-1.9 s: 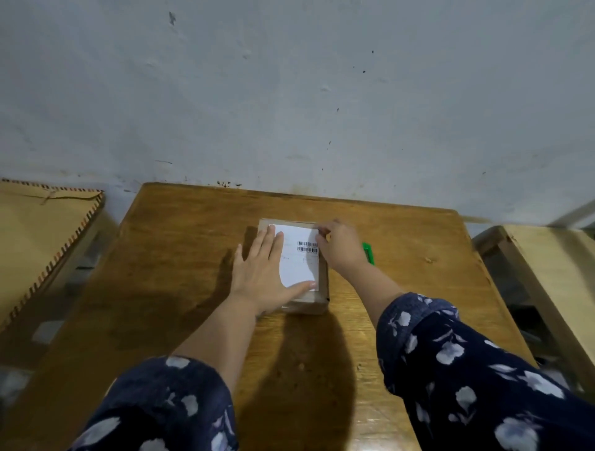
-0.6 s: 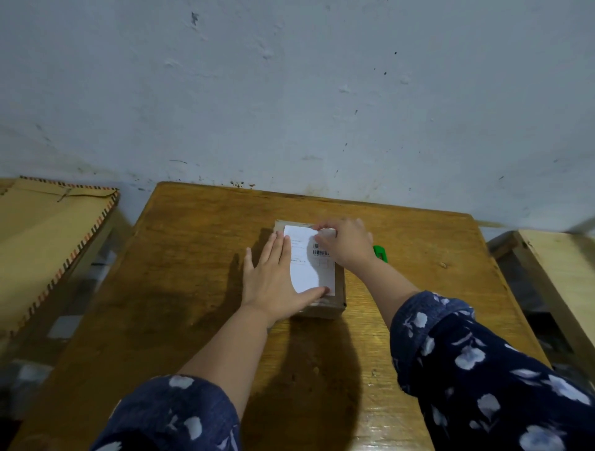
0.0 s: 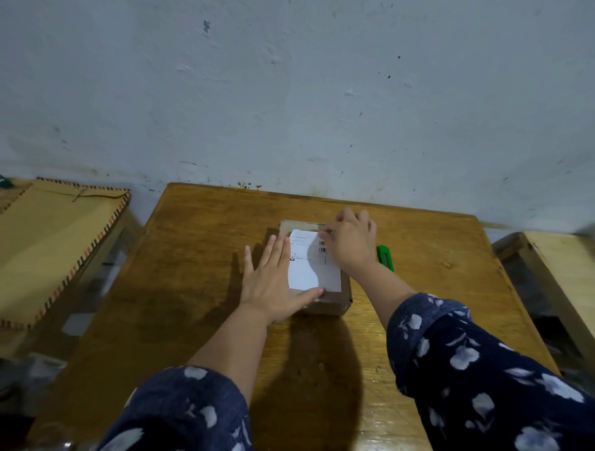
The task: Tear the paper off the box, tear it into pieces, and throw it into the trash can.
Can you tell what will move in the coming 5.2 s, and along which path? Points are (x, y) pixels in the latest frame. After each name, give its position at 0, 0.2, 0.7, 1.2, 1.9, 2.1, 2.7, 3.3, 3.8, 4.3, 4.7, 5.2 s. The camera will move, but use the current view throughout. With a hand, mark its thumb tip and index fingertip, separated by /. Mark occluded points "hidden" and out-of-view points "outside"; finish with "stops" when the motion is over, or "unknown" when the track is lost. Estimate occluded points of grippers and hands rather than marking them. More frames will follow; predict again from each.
white paper shipping label: (313, 261) (314, 262) (314, 261) (318, 260) (334, 241) (347, 237) (467, 359) outside outside outside outside outside
left hand: (324, 285)/(286, 233) (324, 286)/(287, 232) (319, 295)/(282, 238) (319, 295)/(283, 240) (318, 269)/(286, 225) (347, 241)/(349, 204) (469, 299)/(466, 307) outside outside outside outside outside
right hand: (321, 227)/(321, 229) (330, 228)/(324, 239) (325, 228)/(320, 230) (330, 233)/(332, 239) (359, 218)/(354, 222) (370, 212)/(365, 218) (471, 307)/(476, 317) outside outside outside outside outside

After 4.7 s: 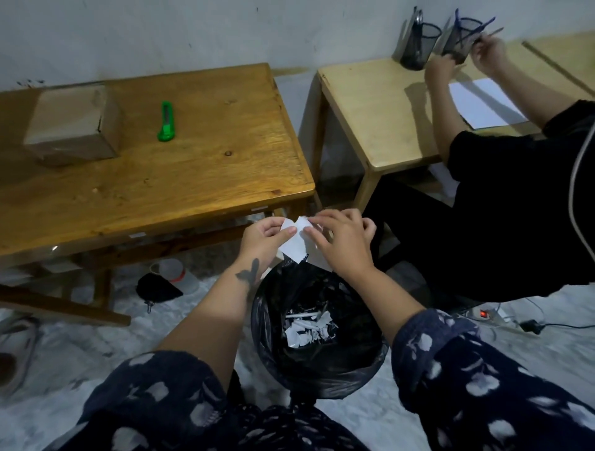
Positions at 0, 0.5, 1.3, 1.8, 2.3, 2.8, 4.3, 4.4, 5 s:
white paper shipping label: (299, 242) (307, 255) (253, 250) (316, 239) (311, 239) (316, 227) (326, 304) (319, 311) hidden
left hand: (297, 229)/(294, 224) (309, 229)/(311, 225) (245, 230)/(252, 235) (301, 235)/(305, 234) (310, 233)/(307, 228) (307, 225)/(305, 224) (314, 308)/(316, 296) (311, 311)/(313, 305) (236, 194)/(244, 191)
right hand: (306, 226)/(308, 221) (302, 234)/(308, 244) (319, 239)/(324, 245) (334, 226)/(327, 226) (318, 233)/(316, 235) (325, 241)/(325, 224) (332, 309)/(332, 302) (331, 312)/(329, 308) (258, 194)/(251, 195)

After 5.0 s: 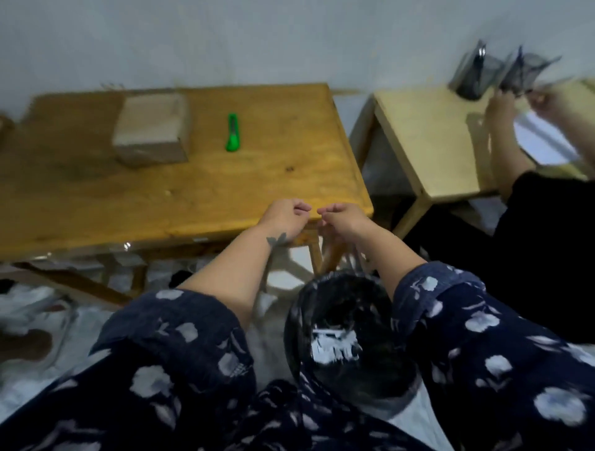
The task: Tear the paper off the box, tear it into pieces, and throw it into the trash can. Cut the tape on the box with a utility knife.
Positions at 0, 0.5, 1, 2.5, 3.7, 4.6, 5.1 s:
green utility knife: (232, 133) (232, 133) (234, 129) (181, 106) (149, 88) (146, 89) (162, 90)
left hand: (305, 212)/(310, 210) (176, 126)/(188, 124) (160, 118)/(145, 100) stops
right hand: (326, 215)/(318, 215) (227, 138)/(223, 140) (229, 136)/(245, 128) (181, 112)/(185, 107) (169, 86)/(144, 73) (164, 87)/(141, 73) (182, 89)/(161, 77)

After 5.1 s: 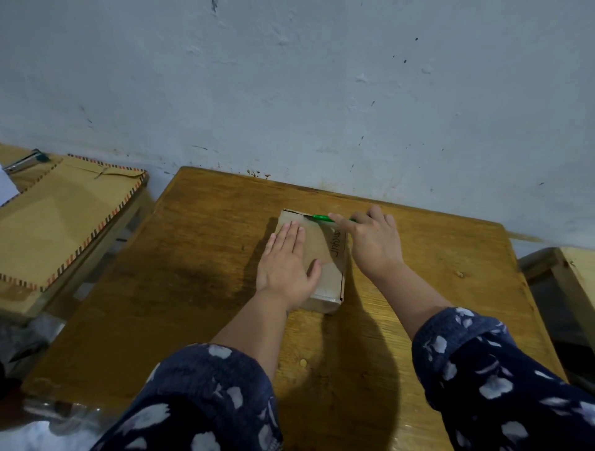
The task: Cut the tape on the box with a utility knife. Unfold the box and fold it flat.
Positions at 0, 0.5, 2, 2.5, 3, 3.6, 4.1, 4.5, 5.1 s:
green utility knife: (331, 219) (353, 224) (358, 261) (300, 298) (295, 293) (316, 298) (369, 309) (404, 325) (423, 279)
left hand: (318, 255)/(299, 221) (318, 255)/(299, 222) (301, 287)/(292, 234) (278, 295)/(282, 242) (277, 292)/(282, 241) (299, 300)/(306, 244) (297, 298)/(305, 246) (322, 300)/(318, 241) (329, 286)/(324, 237)
right hand: (356, 227)/(334, 203) (386, 234)/(359, 208) (367, 276)/(361, 258) (320, 308)/(302, 290) (317, 306)/(305, 285) (339, 315)/(323, 287) (400, 323)/(373, 297) (408, 328)/(408, 299) (409, 279)/(427, 277)

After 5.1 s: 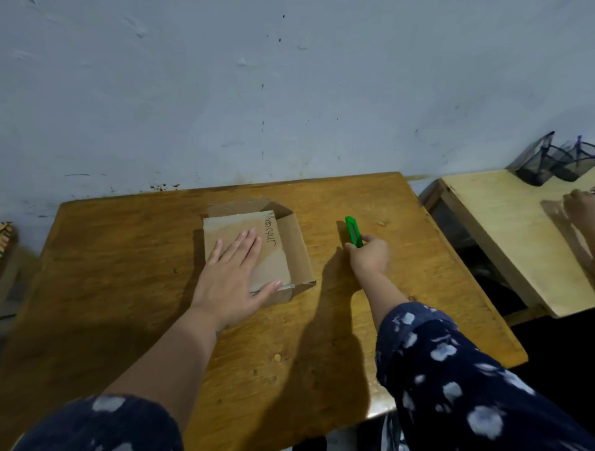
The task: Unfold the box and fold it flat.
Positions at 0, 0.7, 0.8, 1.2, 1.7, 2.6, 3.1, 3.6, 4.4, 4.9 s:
small brown cardboard box: (253, 255) (244, 259) (235, 263) (211, 273) (222, 273) (228, 269) (251, 269) (245, 279) (243, 267) (240, 262)
left hand: (279, 276)/(259, 231) (269, 283)/(252, 235) (256, 289)/(240, 239) (231, 300)/(215, 251) (230, 301)/(215, 250) (228, 296)/(221, 242) (211, 284)/(191, 246) (199, 301)/(186, 262) (199, 255)/(182, 223) (196, 257)/(184, 221)
right hand: (345, 242)/(359, 235) (292, 256)/(291, 247) (284, 266)/(286, 257) (250, 288)/(264, 260) (305, 274)/(311, 262) (281, 226)/(275, 224) (326, 296)/(322, 279) (287, 284)/(283, 256) (279, 208)/(281, 183) (268, 180)/(273, 158)

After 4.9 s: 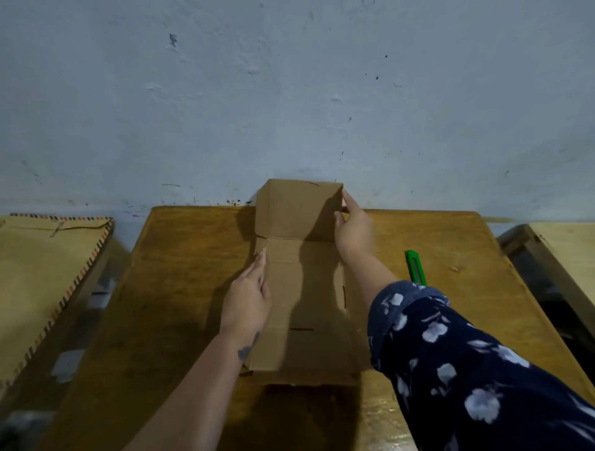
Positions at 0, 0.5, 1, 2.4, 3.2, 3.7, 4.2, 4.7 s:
small brown cardboard box: (301, 286) (309, 308) (293, 335) (294, 320) (298, 305) (297, 306) (297, 309) (293, 317)
left hand: (263, 277)/(258, 241) (252, 303)/(240, 270) (243, 333)/(216, 300) (259, 318)/(230, 285) (263, 312)/(229, 277) (261, 305)/(218, 269) (312, 224)/(310, 192) (310, 233)/(318, 208)
right hand: (340, 210)/(348, 188) (276, 344)/(296, 301) (252, 372)/(281, 324) (338, 291)/(359, 268) (356, 228)/(368, 204) (366, 255)/(385, 232) (367, 263)/(387, 237) (365, 338)/(384, 309)

